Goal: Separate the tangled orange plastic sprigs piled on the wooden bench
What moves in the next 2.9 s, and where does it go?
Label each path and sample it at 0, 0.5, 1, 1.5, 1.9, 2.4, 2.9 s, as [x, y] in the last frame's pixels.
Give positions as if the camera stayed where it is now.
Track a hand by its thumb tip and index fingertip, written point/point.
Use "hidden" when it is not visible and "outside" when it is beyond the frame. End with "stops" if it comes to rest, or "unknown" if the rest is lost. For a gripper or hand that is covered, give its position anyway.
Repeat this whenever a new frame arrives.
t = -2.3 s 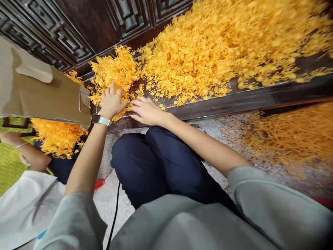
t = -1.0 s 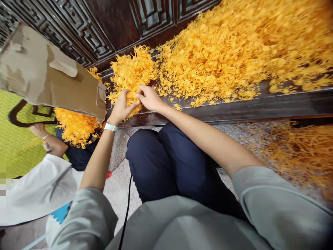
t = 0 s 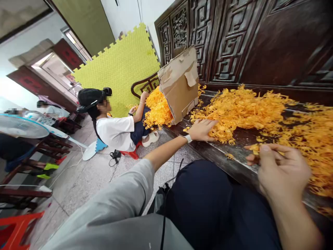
orange plastic sprig: hidden hidden hidden [258, 108] [283, 95] [322, 74] [267, 70]
left hand: [215, 139]/[223, 123] [232, 134]/[233, 119] [253, 117]/[258, 107] [255, 117]/[252, 96] [244, 114]/[240, 101] [239, 120]/[232, 100] [257, 112]/[251, 85]
right hand: [262, 148]/[265, 149] [308, 154]/[315, 161] [267, 110]/[265, 110] [260, 103]/[255, 100] [304, 79]/[312, 81] outside [263, 58]/[265, 59]

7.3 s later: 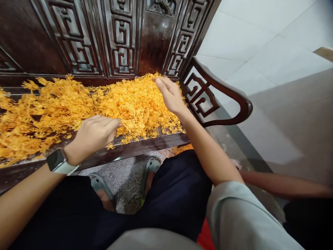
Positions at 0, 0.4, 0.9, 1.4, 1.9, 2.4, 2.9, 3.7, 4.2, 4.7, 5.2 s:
orange plastic sprig: [126, 125] [132, 122] [112, 119] [132, 132] [138, 134] [120, 143] [114, 139] [123, 129] [141, 147] [114, 150] [111, 130]
left hand: [114, 127]/[116, 129] [123, 126]/[117, 133] [107, 124]/[100, 132] [126, 133]/[117, 142] [128, 144]/[121, 152] [108, 145]/[103, 154] [115, 135]/[111, 143] [120, 131]/[114, 141] [125, 149]/[122, 157] [119, 132]/[119, 142] [111, 126]/[109, 136]
right hand: [155, 83]/[150, 84] [139, 89]/[152, 106] [185, 82]/[187, 97] [152, 104]/[146, 105] [140, 104]/[149, 120] [198, 80]/[196, 97] unknown

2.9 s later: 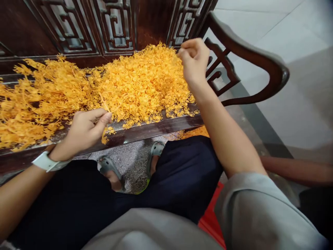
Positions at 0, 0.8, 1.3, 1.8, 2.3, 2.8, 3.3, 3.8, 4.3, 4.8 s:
orange plastic sprig: [108, 122] [117, 110] [138, 130] [109, 133] [104, 112] [100, 129] [103, 126] [117, 127] [126, 119] [133, 121]
left hand: [109, 117]/[106, 127] [114, 113]/[110, 124] [121, 132]/[118, 140] [112, 114]/[114, 125] [103, 108]/[103, 118] [102, 121]/[102, 131] [105, 102]/[106, 113] [110, 124]/[105, 137] [109, 121]/[113, 124] [120, 124]/[114, 131]

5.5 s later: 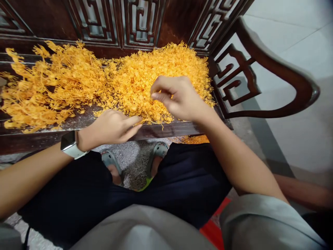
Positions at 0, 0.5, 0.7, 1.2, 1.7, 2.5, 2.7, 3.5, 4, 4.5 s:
orange plastic sprig: [147, 120] [126, 118] [134, 114] [148, 126] [136, 133] [126, 97] [120, 96] [107, 73] [99, 74] [102, 62]
left hand: [137, 126]/[136, 122] [127, 122]/[125, 123] [130, 117]/[129, 116] [139, 130]/[140, 130] [144, 120]/[145, 123] [122, 75]/[126, 78] [119, 73]/[123, 75] [103, 57]/[108, 61] [101, 63]/[97, 61] [100, 54]/[110, 55]
right hand: [152, 92]/[154, 96] [186, 90]/[184, 85] [178, 82]/[182, 72] [145, 99]/[152, 102] [200, 67]/[210, 51] [134, 103]/[131, 100] [133, 107]/[132, 113] [142, 75]/[143, 87] [125, 153]/[121, 164] [145, 81]/[147, 86]

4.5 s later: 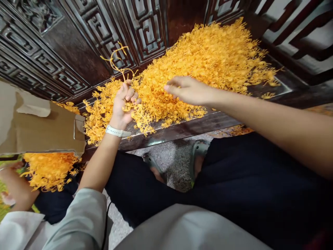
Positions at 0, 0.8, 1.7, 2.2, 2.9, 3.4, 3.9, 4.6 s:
orange plastic sprig: [126, 87] [127, 104] [132, 83] [130, 77] [131, 80] [105, 77] [125, 74] [134, 86]
left hand: [124, 82]/[130, 80] [127, 87]/[126, 89] [140, 81]/[135, 79] [132, 70]/[132, 67] [146, 75]/[141, 75] [111, 68]/[106, 70] [115, 65]/[111, 56] [134, 76]/[128, 73]
right hand: [161, 87]/[165, 90] [147, 157]/[148, 163] [149, 119]/[154, 125] [165, 57]/[172, 30] [149, 101]/[155, 109] [141, 163]/[140, 153] [146, 89]/[147, 73] [137, 91]/[146, 94]

